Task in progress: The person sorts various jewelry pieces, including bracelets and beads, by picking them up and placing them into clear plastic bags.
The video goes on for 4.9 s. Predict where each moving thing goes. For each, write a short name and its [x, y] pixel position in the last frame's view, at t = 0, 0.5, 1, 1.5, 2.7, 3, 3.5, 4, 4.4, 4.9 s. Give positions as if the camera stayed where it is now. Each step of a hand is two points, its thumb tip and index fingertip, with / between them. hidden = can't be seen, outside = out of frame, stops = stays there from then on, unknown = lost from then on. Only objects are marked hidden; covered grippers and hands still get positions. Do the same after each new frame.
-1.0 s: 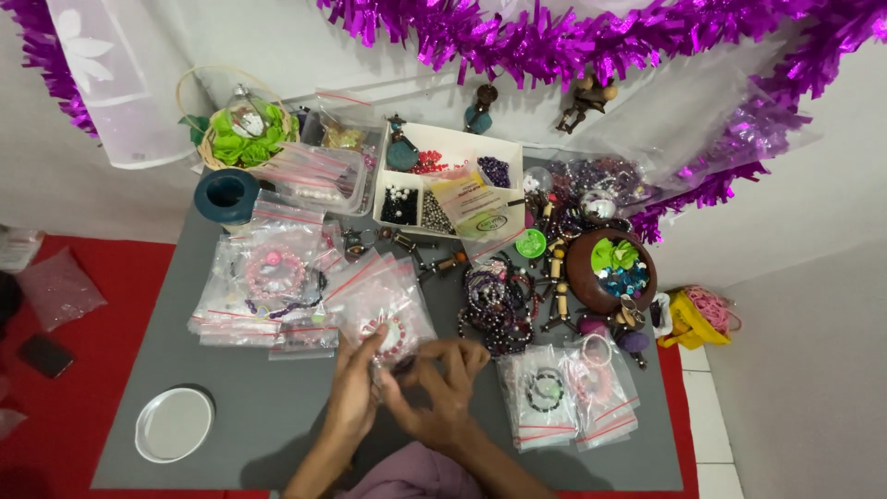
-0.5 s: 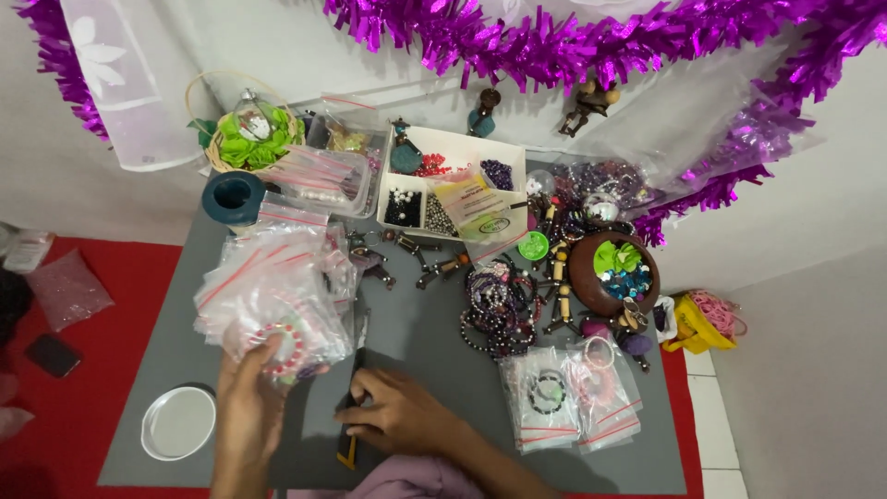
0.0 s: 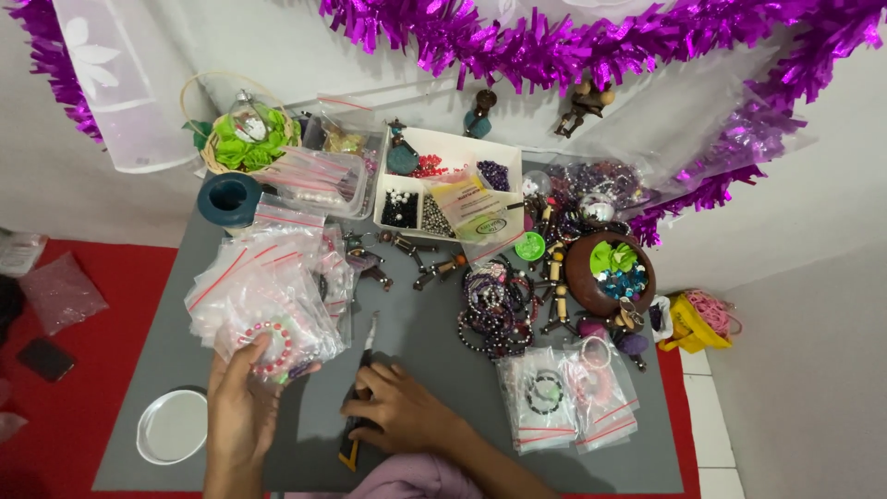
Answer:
stack of clear bags with red-and-white bracelet: [266, 316] [251, 320] [259, 326] [284, 322] [326, 324] [346, 319] [382, 306] [370, 310] [387, 292] [393, 283]
black and yellow utility knife: [358, 402] [401, 381] stops
purple wooden bead doll: [363, 259] [363, 259] [363, 259] [363, 259] [383, 254] [379, 253] [369, 246] [369, 246] [369, 246] hidden
dark wooden bead doll: [403, 245] [403, 245] [399, 245] [414, 244] hidden hidden [425, 253] stops
left hand: [264, 339]/[249, 299] [251, 341]/[232, 298] [254, 346]/[243, 307] [278, 341]/[272, 308] [321, 339]/[308, 309] [348, 328]/[318, 308] [374, 313]/[359, 293] [364, 323]/[351, 301] [383, 312]/[361, 282] [381, 299]/[358, 270]
right hand: [349, 434]/[346, 413] [390, 347]/[394, 346] [402, 260]/[408, 246] [424, 254]/[433, 252] [387, 262]/[395, 253] [391, 269]/[393, 259] [412, 287]/[404, 301] [398, 275]/[391, 271] [411, 288]/[422, 268] [405, 295]/[427, 265]

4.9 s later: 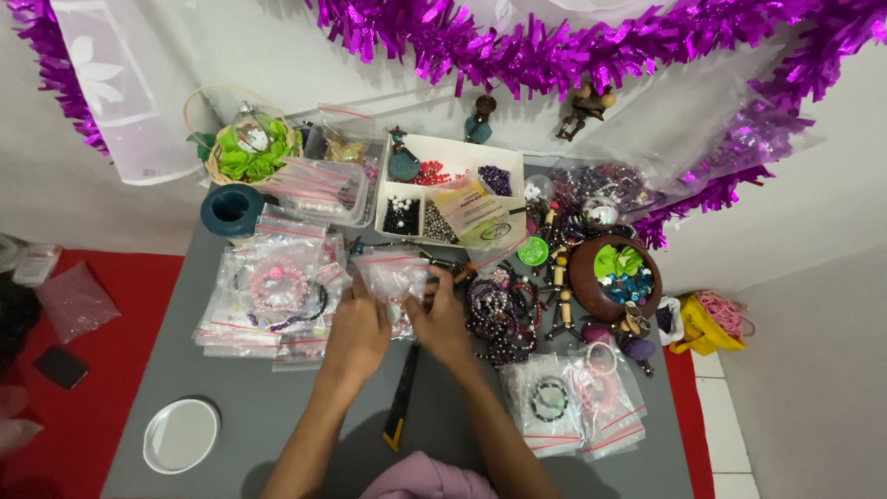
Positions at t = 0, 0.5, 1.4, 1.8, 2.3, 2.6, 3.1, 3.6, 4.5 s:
stack of clear bags with red-and-white bracelet: [392, 288] [384, 289] [377, 292] [379, 294] [368, 284] stops
left hand: [381, 304]/[357, 275] [379, 328]/[364, 279] [320, 345]/[354, 291] [355, 348]/[358, 302] [354, 327]/[352, 294] [355, 329]/[350, 291] [362, 323]/[353, 294] [353, 335]/[345, 309] [339, 336]/[328, 308]
right hand: [405, 300]/[427, 270] [396, 293]/[419, 260] [391, 303]/[411, 263] [383, 352]/[400, 297] [372, 333]/[374, 271] [384, 347]/[394, 277] [620, 370]/[627, 353] [603, 383]/[611, 398] [625, 389]/[626, 384]

